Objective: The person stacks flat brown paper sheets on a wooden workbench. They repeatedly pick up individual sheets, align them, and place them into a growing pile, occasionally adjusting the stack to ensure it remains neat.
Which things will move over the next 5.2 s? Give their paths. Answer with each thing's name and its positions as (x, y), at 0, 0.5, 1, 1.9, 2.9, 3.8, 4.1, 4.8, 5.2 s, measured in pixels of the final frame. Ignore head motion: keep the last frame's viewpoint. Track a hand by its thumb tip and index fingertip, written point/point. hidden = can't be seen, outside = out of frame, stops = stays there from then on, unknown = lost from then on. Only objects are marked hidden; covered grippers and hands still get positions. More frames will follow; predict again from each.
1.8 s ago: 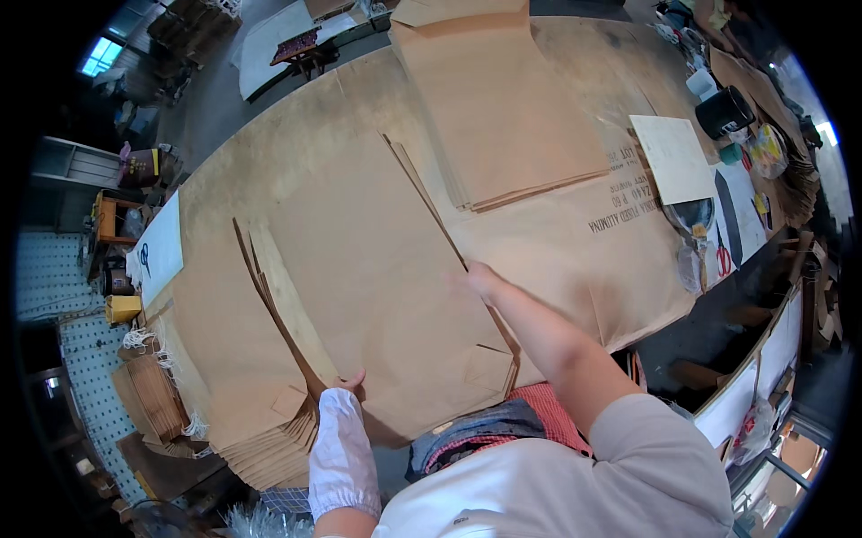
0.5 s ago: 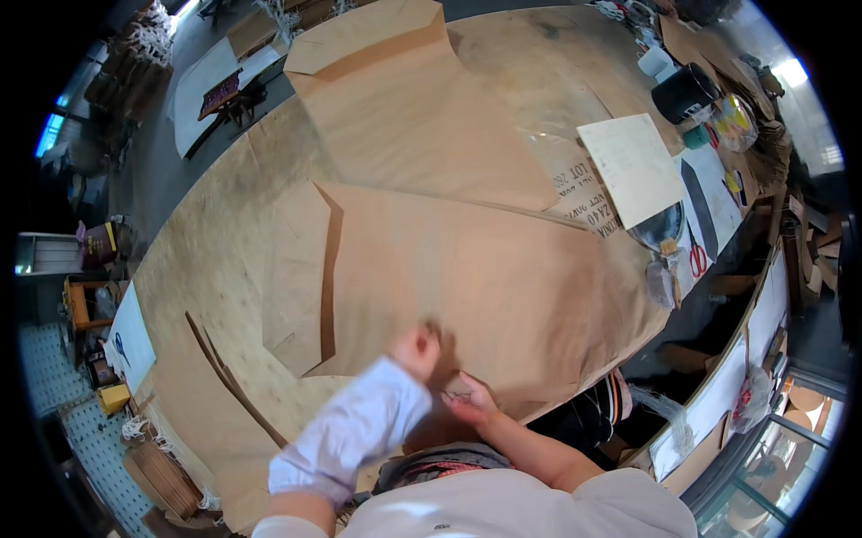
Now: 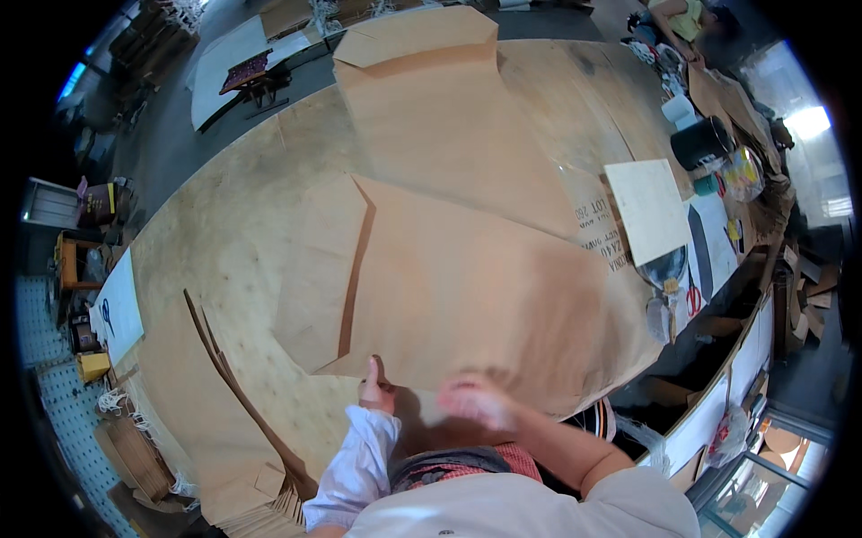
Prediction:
first bundle of flat brown paper bags: (465, 296) (443, 286) (438, 177) (456, 178) (474, 212) stops
second bundle of flat brown paper bags: (202, 410) (202, 410) (202, 410) (202, 410) (240, 431) (241, 429) (246, 417) (270, 447) (260, 486)
left hand: (370, 360)/(380, 359) (328, 367)/(326, 359) (315, 146)/(305, 119) (376, 399)/(367, 385) (281, 535)/(274, 513) (281, 535)/(274, 516) (278, 518)/(273, 500) (248, 526)/(240, 509) (199, 514)/(183, 496)
right hand: (454, 391)/(447, 387) (465, 228)/(468, 207) (557, 155)/(555, 155) (470, 271)/(465, 248) (246, 507)/(226, 485) (215, 509)/(211, 486) (222, 495)/(236, 480) (231, 517)/(252, 504) outside

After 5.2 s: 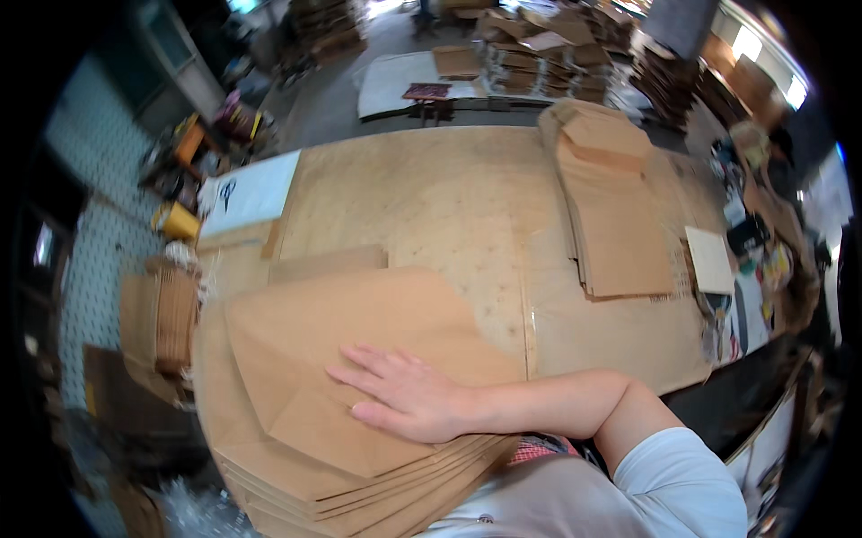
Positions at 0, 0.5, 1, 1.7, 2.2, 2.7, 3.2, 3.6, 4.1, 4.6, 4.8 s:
second bundle of flat brown paper bags: (357, 377) (481, 243) (503, 278) (488, 282) (489, 283) (491, 275) (487, 260) (489, 264) (485, 285) (474, 270) (483, 278)
left hand: (319, 328)/(307, 306) (481, 307)/(493, 304) (458, 320)/(439, 325) (393, 318)/(413, 329) (464, 364)/(447, 340) (449, 365)/(430, 340) (450, 367)/(431, 339) (453, 365)/(432, 342) (418, 333)/(395, 331) (424, 332)/(407, 317) (424, 330)/(402, 323)
right hand: (361, 406)/(343, 361) (521, 365)/(508, 360) (585, 303)/(589, 309) (550, 323)/(559, 312) (485, 366)/(494, 337) (546, 352)/(557, 326) (541, 357)/(553, 329) (541, 359)/(554, 330) (543, 327)/(564, 313) (522, 320)/(552, 298) (532, 322)/(554, 312)

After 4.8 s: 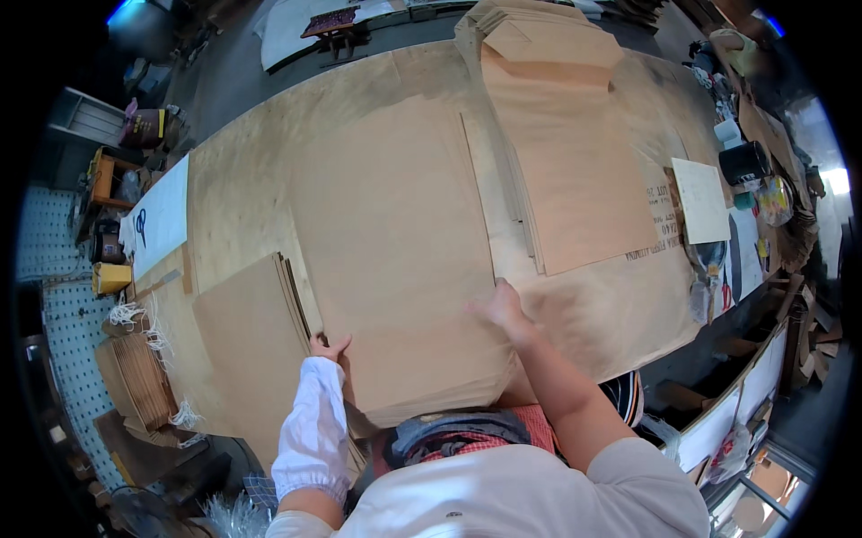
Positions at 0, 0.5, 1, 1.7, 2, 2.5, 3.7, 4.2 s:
second bundle of flat brown paper bags: (401, 262) (407, 266) (399, 274) (401, 280) (397, 285) (392, 290) (408, 288) (397, 290)
left hand: (350, 338)/(329, 330) (357, 348)/(345, 342) (389, 375)/(366, 351) (386, 372)/(362, 350) (357, 374)/(345, 362) (350, 368)/(349, 357) (346, 369)/(351, 374) (323, 313)/(325, 313)
right hand: (470, 307)/(499, 284) (483, 307)/(502, 288) (476, 341)/(486, 310) (475, 348)/(471, 322) (442, 383)/(429, 358) (450, 376)/(434, 362) (527, 333)/(525, 330) (443, 369)/(440, 345)

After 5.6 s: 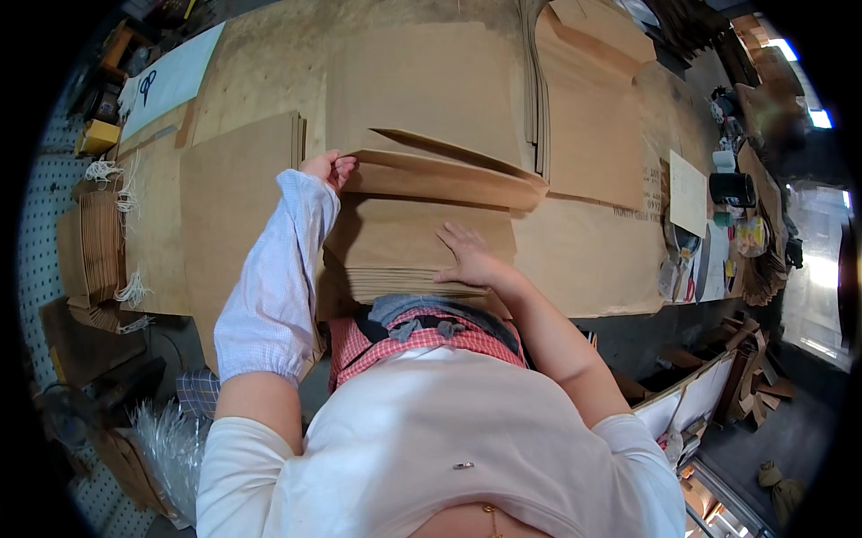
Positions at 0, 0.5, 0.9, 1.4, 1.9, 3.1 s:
left hand: (335, 151)/(342, 157) (345, 233)/(345, 236) (332, 201)/(338, 204) (332, 210)/(335, 218) (335, 213)/(339, 214) (332, 178)/(340, 178)
right hand: (442, 265)/(443, 230) (484, 247)/(484, 240) (522, 260)/(525, 258) (464, 226)/(460, 220) (521, 273)/(525, 271) (456, 279)/(462, 263)

